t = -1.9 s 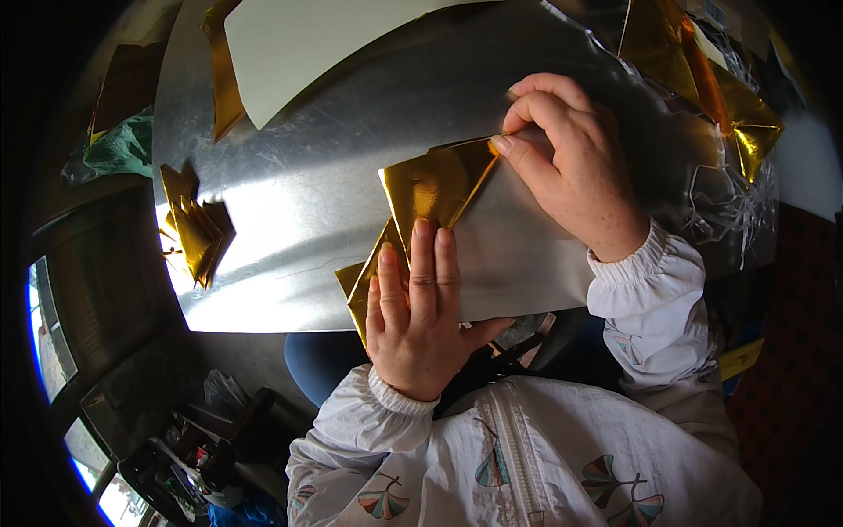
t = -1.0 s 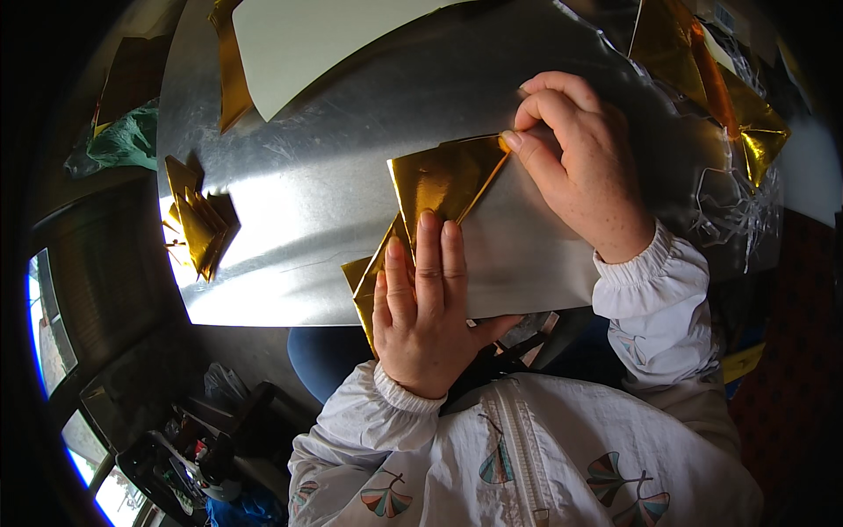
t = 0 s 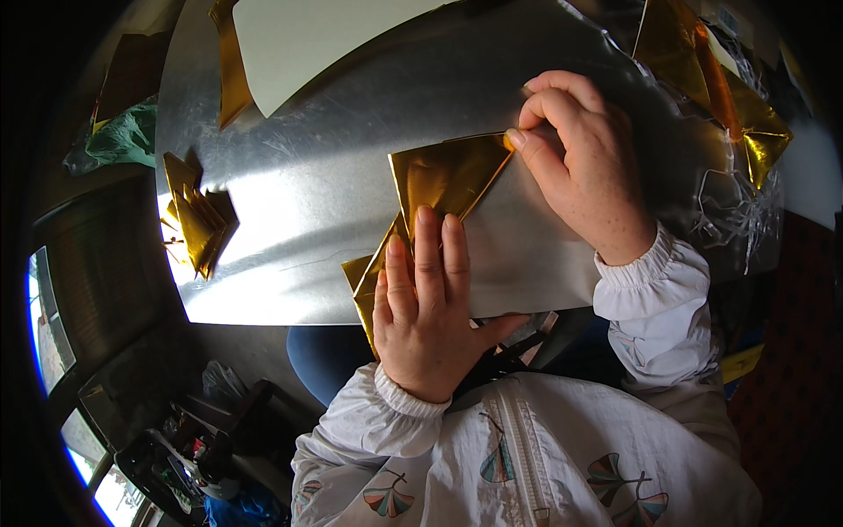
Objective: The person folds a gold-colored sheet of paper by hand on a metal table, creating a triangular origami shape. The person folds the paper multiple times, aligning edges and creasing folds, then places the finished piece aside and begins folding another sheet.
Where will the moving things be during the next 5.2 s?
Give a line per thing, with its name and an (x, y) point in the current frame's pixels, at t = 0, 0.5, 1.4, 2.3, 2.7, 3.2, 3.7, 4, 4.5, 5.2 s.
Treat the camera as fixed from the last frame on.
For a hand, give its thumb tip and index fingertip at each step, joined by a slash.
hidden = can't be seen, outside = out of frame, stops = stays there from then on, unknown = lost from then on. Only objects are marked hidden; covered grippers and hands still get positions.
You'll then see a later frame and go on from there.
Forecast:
folded gold foil paper: (429, 202) (429, 201) (413, 201) (415, 196) (413, 191) (412, 194) (420, 187) (422, 185) (406, 188) (410, 200)
left hand: (521, 308)/(449, 217) (527, 309)/(446, 212) (407, 295)/(413, 220) (449, 304)/(428, 238) (452, 314)/(446, 222) (466, 329)/(454, 215) (471, 326)/(457, 213) unknown
right hand: (519, 130)/(535, 132) (518, 127)/(538, 128) (520, 132)/(537, 127) (517, 130)/(532, 128) (516, 136)/(504, 127) (479, 223)/(443, 185) (464, 243)/(457, 154) (479, 225)/(495, 132) (443, 253)/(425, 180) (450, 248)/(422, 188)

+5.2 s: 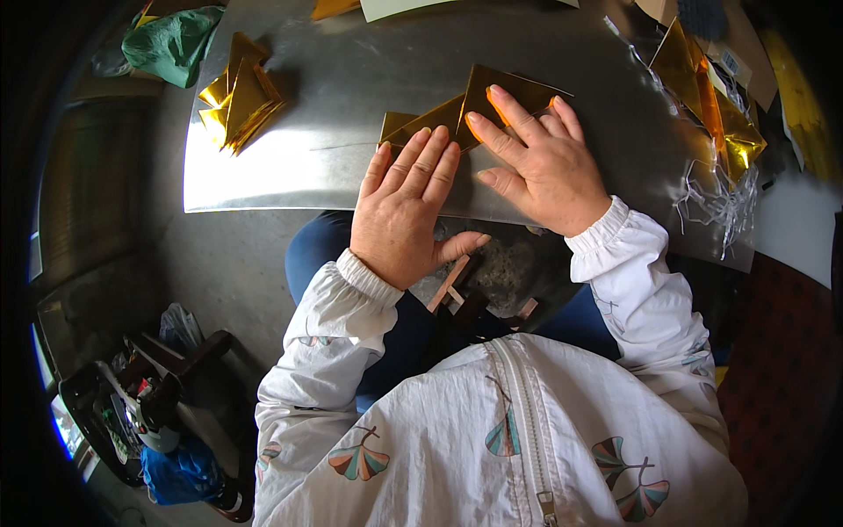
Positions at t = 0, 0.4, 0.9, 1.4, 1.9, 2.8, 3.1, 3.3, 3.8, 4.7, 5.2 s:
folded gold foil paper: (465, 121) (470, 115) (481, 141) (489, 137) (494, 147) (508, 121) (505, 122) (504, 121) (506, 119) (502, 118) (499, 114)
left hand: (487, 240)/(453, 141) (469, 232)/(459, 147) (435, 208)/(446, 165) (460, 211)/(464, 178) (456, 211)/(453, 189) (480, 196)/(472, 182) (479, 201)/(466, 182) (475, 207)/(462, 190) (476, 195)/(457, 191) (466, 203)/(452, 210) (461, 204)/(449, 208)
right hand: (486, 172)/(476, 117) (498, 138)/(521, 82) (522, 96)/(500, 58) (511, 207)/(492, 165) (526, 198)/(496, 172) (511, 180)/(511, 164) (512, 177)/(513, 170) (511, 177)/(514, 173) (512, 178)/(513, 175) (504, 177)/(527, 148) (504, 180)/(522, 151)

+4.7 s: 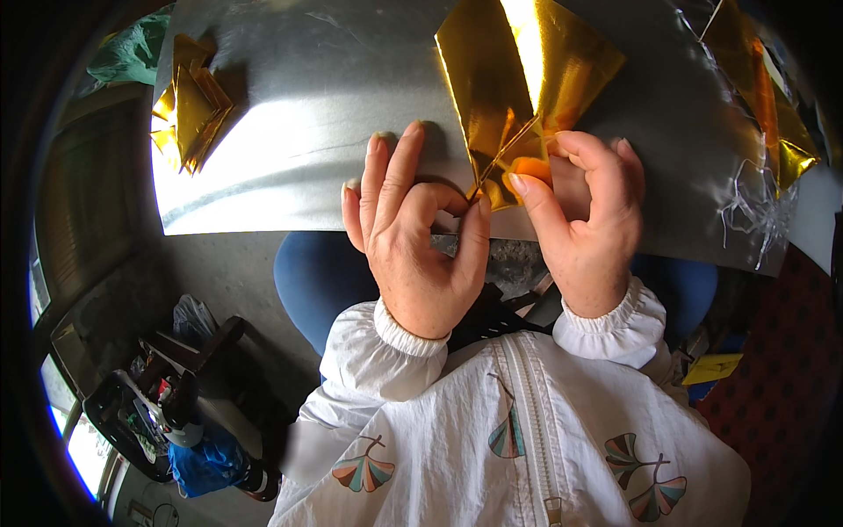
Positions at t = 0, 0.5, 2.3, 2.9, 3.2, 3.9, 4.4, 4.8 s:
folded gold foil paper: (516, 95) (513, 91) (497, 81) (478, 73) (476, 73) (472, 79) (468, 73) (464, 72)
left hand: (473, 206)/(455, 217) (467, 207)/(451, 215) (459, 215)/(452, 211) (502, 239)/(494, 172) (518, 246)/(495, 167) (528, 255)/(517, 172) stops
right hand: (521, 175)/(552, 139) (521, 178)/(545, 143) (516, 172)/(531, 133) (527, 167)/(526, 123) (532, 169)/(522, 113) (524, 137)/(528, 138) (512, 125)/(524, 109) (494, 103)/(523, 104)

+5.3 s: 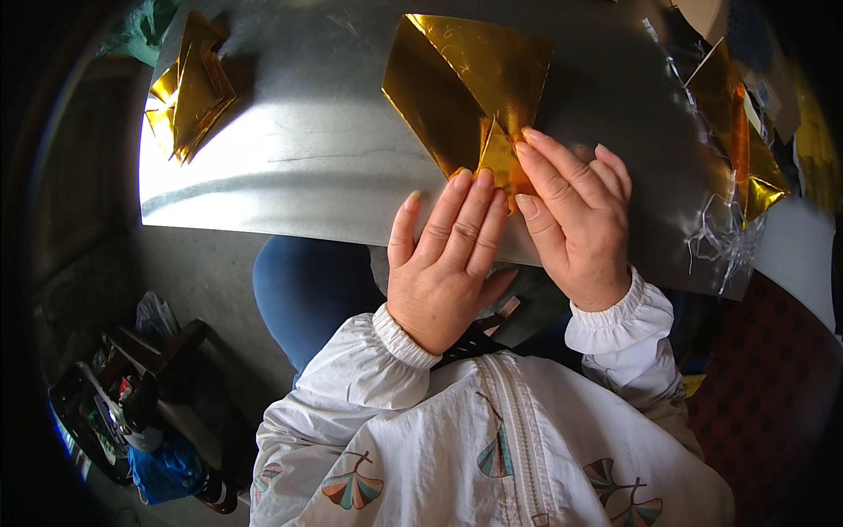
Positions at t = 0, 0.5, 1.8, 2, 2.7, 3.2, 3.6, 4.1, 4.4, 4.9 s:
folded gold foil paper: (472, 100) (482, 106) (512, 156) (512, 167) (510, 173) (501, 164) stops
left hand: (497, 273)/(500, 192) (483, 277)/(498, 197) (481, 249)/(478, 184) (477, 244)/(481, 181) (473, 242)/(486, 185) (466, 249)/(486, 183) (465, 257)/(497, 192) (460, 253)/(483, 196) (464, 242)/(484, 189) (467, 253)/(482, 191)
right hand: (524, 194)/(523, 150) (518, 215)/(517, 155) (505, 249)/(517, 191) (537, 254)/(533, 200) (570, 213)/(560, 206) (536, 149)/(546, 144) (536, 149)/(549, 139) (567, 148)/(599, 147) (577, 160)/(595, 163) (577, 175)/(590, 185)

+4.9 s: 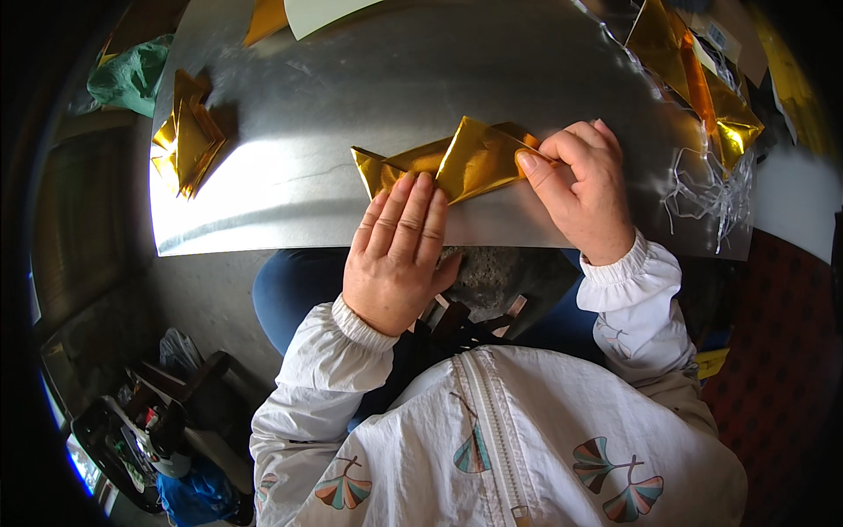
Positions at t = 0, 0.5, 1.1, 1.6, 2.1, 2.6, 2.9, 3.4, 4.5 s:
left hand: (444, 249)/(442, 187) (439, 246)/(441, 185) (436, 244)/(442, 179) (445, 257)/(449, 179) (446, 248)/(422, 161) (437, 257)/(456, 177) (432, 270)/(463, 195) (433, 258)/(449, 179) (437, 257)/(443, 179)
right hand: (527, 156)/(544, 162) (534, 157)/(548, 168) (533, 158)/(545, 167) (536, 157)/(546, 165) (535, 169)/(541, 157) (534, 155)/(544, 164) (537, 152)/(546, 162) (538, 152)/(546, 162) (542, 140)/(558, 147)

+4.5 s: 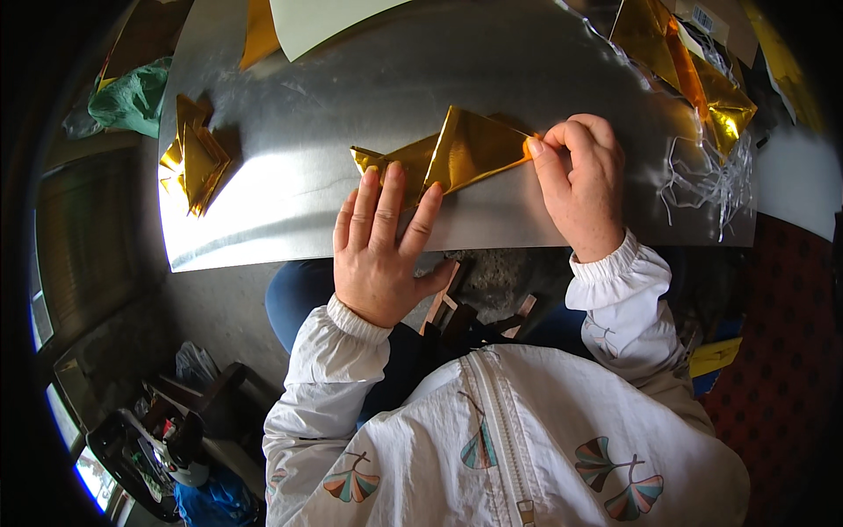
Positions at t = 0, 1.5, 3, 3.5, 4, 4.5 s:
folded gold foil paper: (443, 155) (449, 160) (491, 157) (488, 159) (489, 155) (489, 150)
left hand: (440, 261)/(440, 185) (427, 234)/(398, 163) (474, 157)/(465, 137) (472, 154)/(458, 150) (458, 142)/(446, 149) (456, 138)/(443, 147)
right hand: (534, 141)/(549, 147) (529, 172)/(535, 158) (534, 167)/(546, 163) (545, 168)/(557, 166) (547, 165)/(555, 159) (543, 161)/(557, 146)

